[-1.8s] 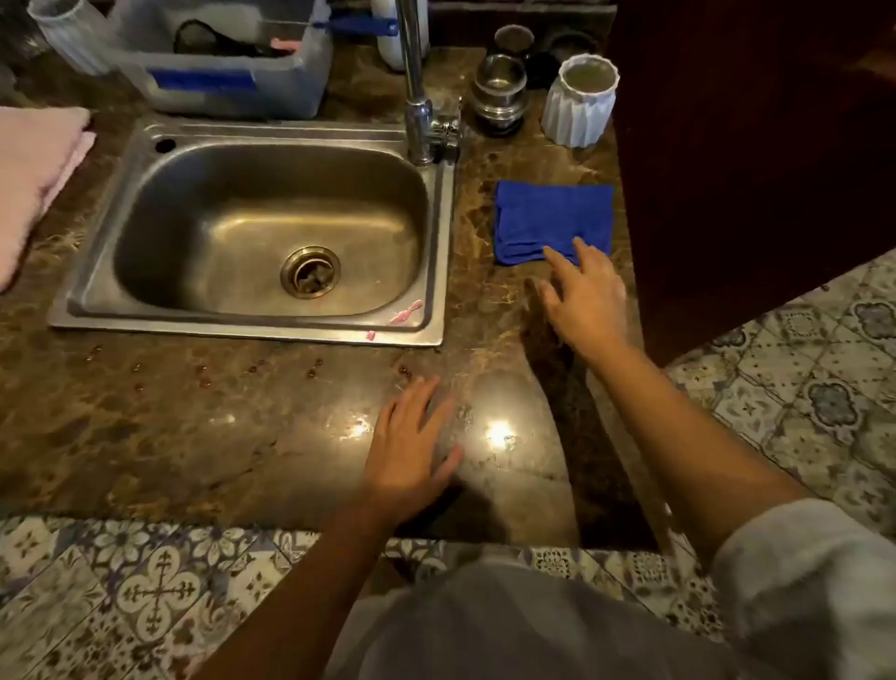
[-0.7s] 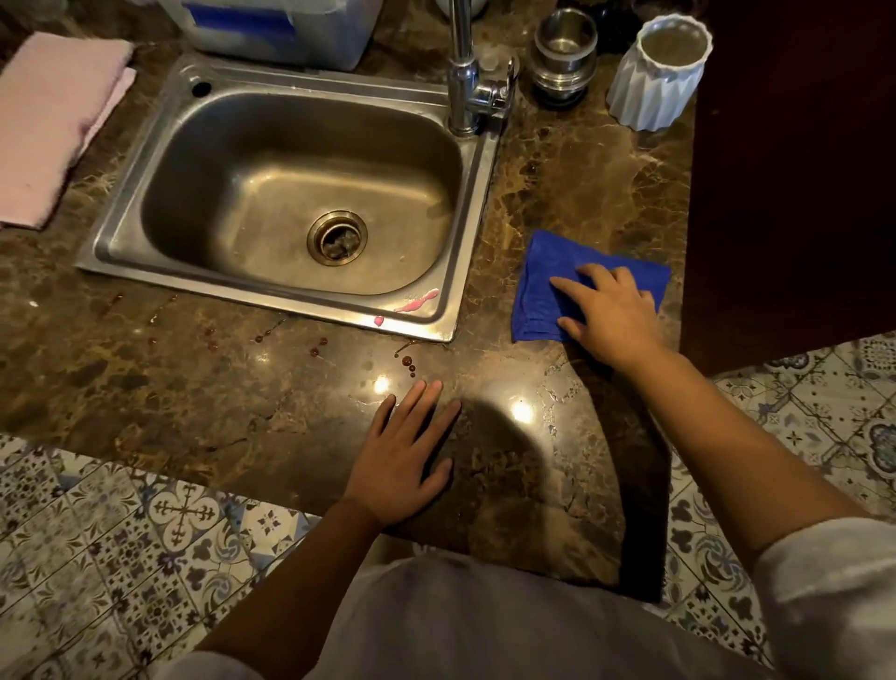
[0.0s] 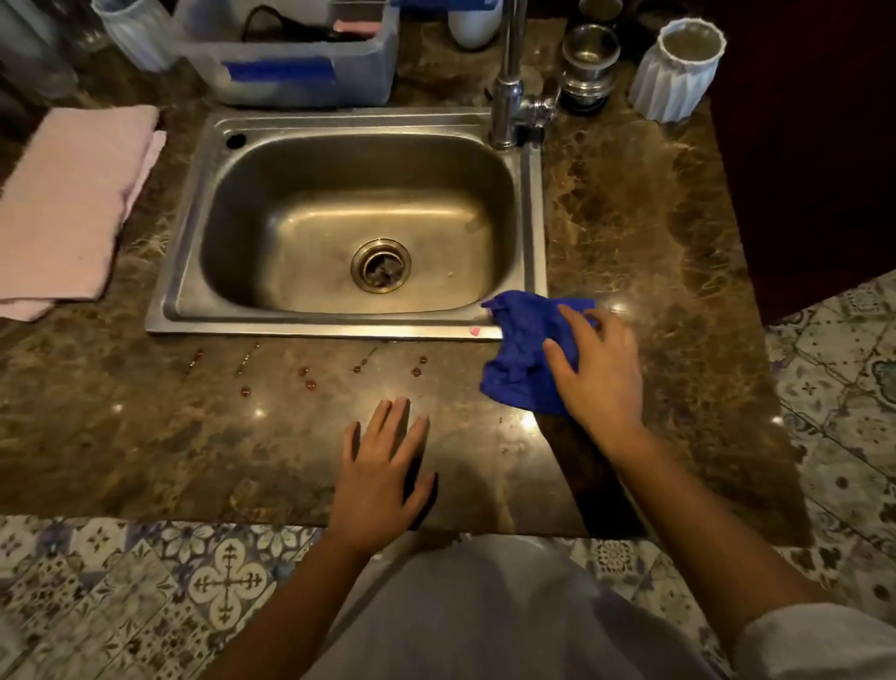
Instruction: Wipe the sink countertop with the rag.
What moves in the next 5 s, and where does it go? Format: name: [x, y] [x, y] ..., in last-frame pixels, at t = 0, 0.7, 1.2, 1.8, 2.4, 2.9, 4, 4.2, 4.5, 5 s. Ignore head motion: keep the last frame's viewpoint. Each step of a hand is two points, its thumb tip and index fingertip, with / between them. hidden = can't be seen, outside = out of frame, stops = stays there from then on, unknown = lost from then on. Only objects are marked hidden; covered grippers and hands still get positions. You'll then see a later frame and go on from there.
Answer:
blue rag: [536, 351] [538, 384] [481, 417] [511, 401] [321, 394] [346, 405] [260, 444] [264, 408] [259, 389] [190, 428]
left hand: [429, 469]/[420, 417] [380, 485]/[384, 425] [365, 486]/[369, 424] [286, 490]/[303, 432] [273, 491]/[281, 438] [265, 481]/[275, 435] [301, 468]/[308, 435] [302, 432]/[318, 410] [303, 411]/[303, 352] [226, 434]/[230, 399]
right hand: [550, 336]/[566, 306] [501, 384]/[553, 345] [459, 434]/[468, 391] [482, 386]/[540, 366] [297, 406]/[320, 353] [323, 402]/[362, 358] [350, 396]/[363, 349] [342, 392]/[355, 349] stops

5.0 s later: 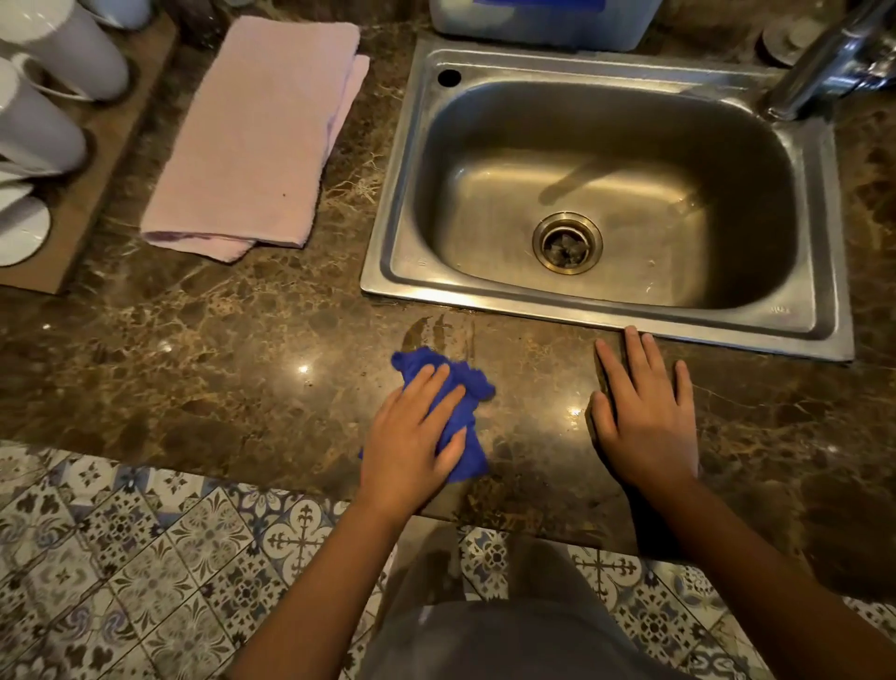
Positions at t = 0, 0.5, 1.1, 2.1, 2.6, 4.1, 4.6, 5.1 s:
blue rag: [437, 414] [348, 330] [483, 378] [455, 359] [396, 241] [385, 265] [490, 313] [617, 323]
left hand: [462, 423]/[458, 382] [392, 321]/[332, 286] [513, 386]/[500, 343] [491, 364]/[482, 332] [394, 239]/[396, 215] [436, 293]/[422, 252] [541, 338]/[522, 297] [677, 336]/[650, 310]
right hand: [602, 392]/[606, 343] [599, 391]/[605, 342] [601, 393]/[607, 343] [598, 391]/[605, 342] [559, 340]/[572, 294] [560, 340]/[575, 298] [567, 334]/[579, 295] [760, 364]/[751, 328]

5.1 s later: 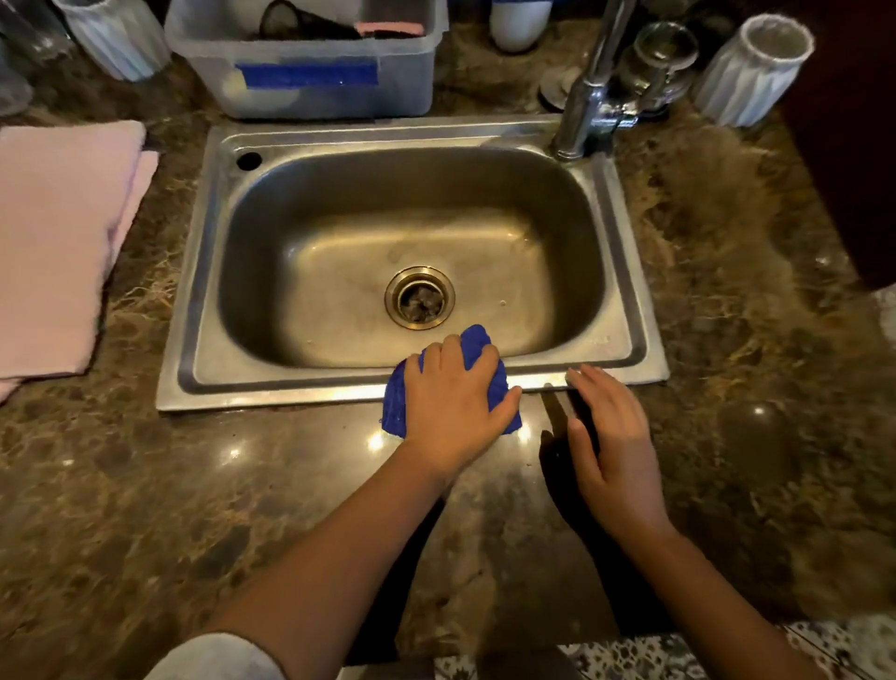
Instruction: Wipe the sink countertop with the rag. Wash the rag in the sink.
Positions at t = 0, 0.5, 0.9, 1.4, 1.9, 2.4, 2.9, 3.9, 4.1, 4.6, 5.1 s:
blue rag: [452, 384] [543, 370] [602, 388] [626, 246] [627, 365] [510, 375] [469, 375] [465, 319] [469, 315] [469, 315] [453, 271]
left hand: [509, 387]/[484, 362] [452, 338]/[444, 305] [437, 347]/[414, 324] [437, 347]/[415, 324] [438, 350]/[418, 329] [436, 349]/[416, 325] [484, 399]/[478, 347] [460, 305]/[442, 301] [462, 302]/[444, 305] [462, 302]/[444, 304] [449, 253]/[438, 256]
right hand: [573, 410]/[567, 369] [513, 365]/[531, 328] [560, 403]/[557, 360] [593, 283]/[577, 235] [593, 392]/[602, 363] [507, 401]/[506, 354] [488, 404]/[476, 369] [649, 90]/[666, 69] [667, 66]/[656, 84] [673, 72]/[654, 101] [458, 279]/[454, 267]

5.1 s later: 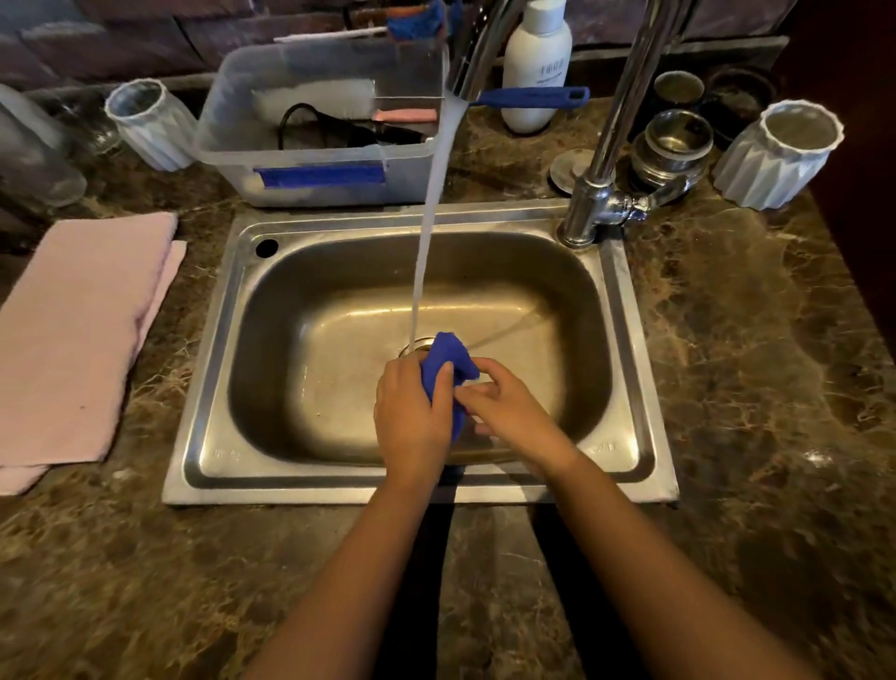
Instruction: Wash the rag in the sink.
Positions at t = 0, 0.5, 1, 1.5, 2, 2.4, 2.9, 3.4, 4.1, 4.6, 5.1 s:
blue rag: [447, 376] [430, 342] [419, 311] [427, 326] [422, 322] [428, 309] [421, 286] [418, 285] [436, 292] [412, 293] [428, 286]
left hand: [442, 361]/[434, 357] [402, 326]/[409, 319] [392, 302]/[402, 295] [399, 321]/[403, 286] [404, 278]/[398, 272] [427, 238]/[429, 252] [408, 261]/[409, 223] [406, 242]/[420, 248] [424, 249]/[425, 253] [386, 258]/[398, 259] [422, 242]/[418, 233]
right hand: [450, 386]/[449, 369] [426, 317]/[423, 285] [438, 284]/[450, 262] [464, 294]/[466, 287] [437, 267]/[437, 272] [433, 253]/[425, 254] [440, 272]/[438, 264] [409, 236]/[413, 241] [446, 240]/[442, 257] [415, 291]/[436, 254] [436, 236]/[424, 252]

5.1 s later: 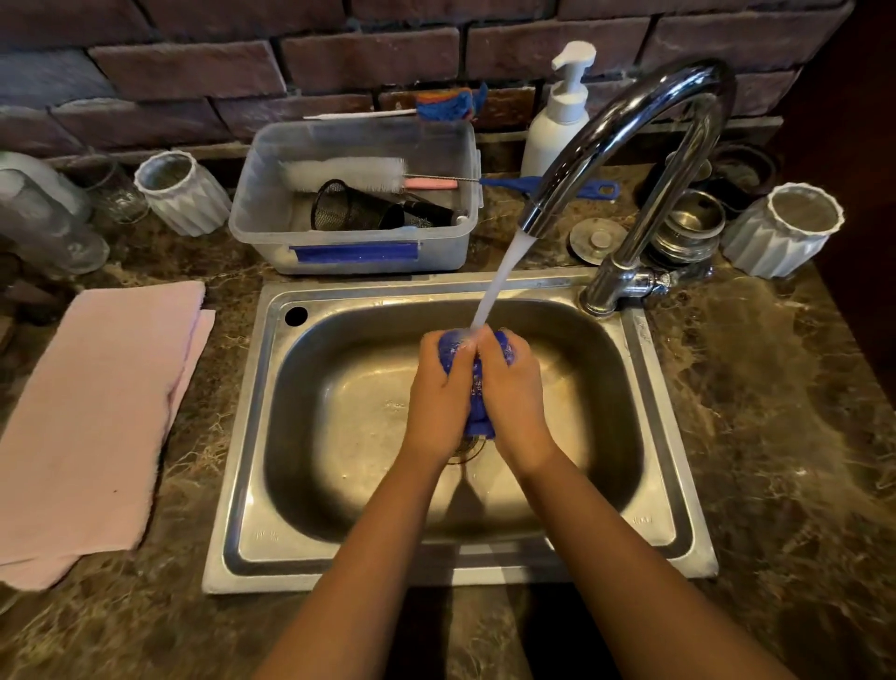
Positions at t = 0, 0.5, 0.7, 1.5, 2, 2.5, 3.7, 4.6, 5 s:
left hand: [471, 336]/[466, 326] [450, 360]/[454, 334] [478, 351]/[487, 340] [453, 361]/[448, 325] [465, 330]/[473, 336] [463, 401]/[464, 324] [431, 347]/[445, 353] [426, 310]/[433, 329] [461, 317]/[476, 337]
right hand: [482, 327]/[468, 339] [496, 362]/[492, 351] [483, 338]/[477, 332] [483, 347]/[493, 332] [479, 329]/[471, 338] [512, 343]/[519, 310] [513, 342]/[491, 350] [470, 347]/[475, 346] [480, 315]/[456, 328]

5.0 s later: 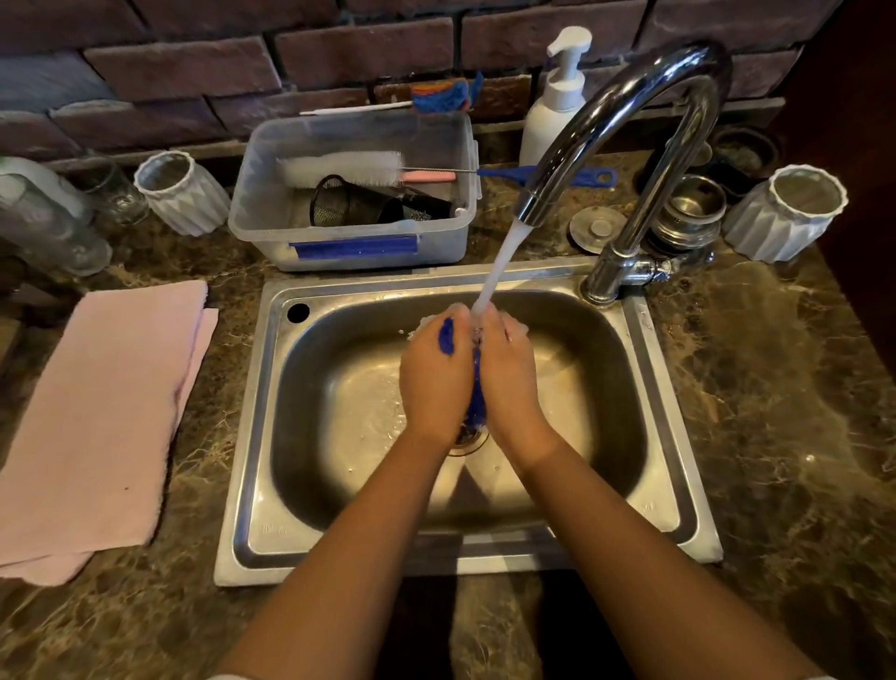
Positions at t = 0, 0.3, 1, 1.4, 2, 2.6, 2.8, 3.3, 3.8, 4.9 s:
blue rag: [470, 370] [460, 369] [476, 367] [484, 349] [472, 371] [481, 323] [484, 357] [467, 359] [474, 347] [478, 364]
left hand: [460, 308]/[477, 328] [429, 311]/[446, 335] [460, 304]/[463, 316] [458, 329]/[457, 305] [456, 309]/[468, 332] [474, 313]/[464, 289] [476, 317]/[477, 305] [452, 320]/[444, 319] [471, 336]/[470, 330] [457, 362]/[455, 339]
right hand: [479, 306]/[456, 319] [468, 333]/[488, 316] [488, 317]/[476, 327] [517, 332]/[509, 314] [485, 309]/[467, 322] [472, 302]/[476, 292] [487, 312]/[477, 318] [465, 356]/[491, 330] [474, 316]/[472, 309] [506, 354]/[506, 325]

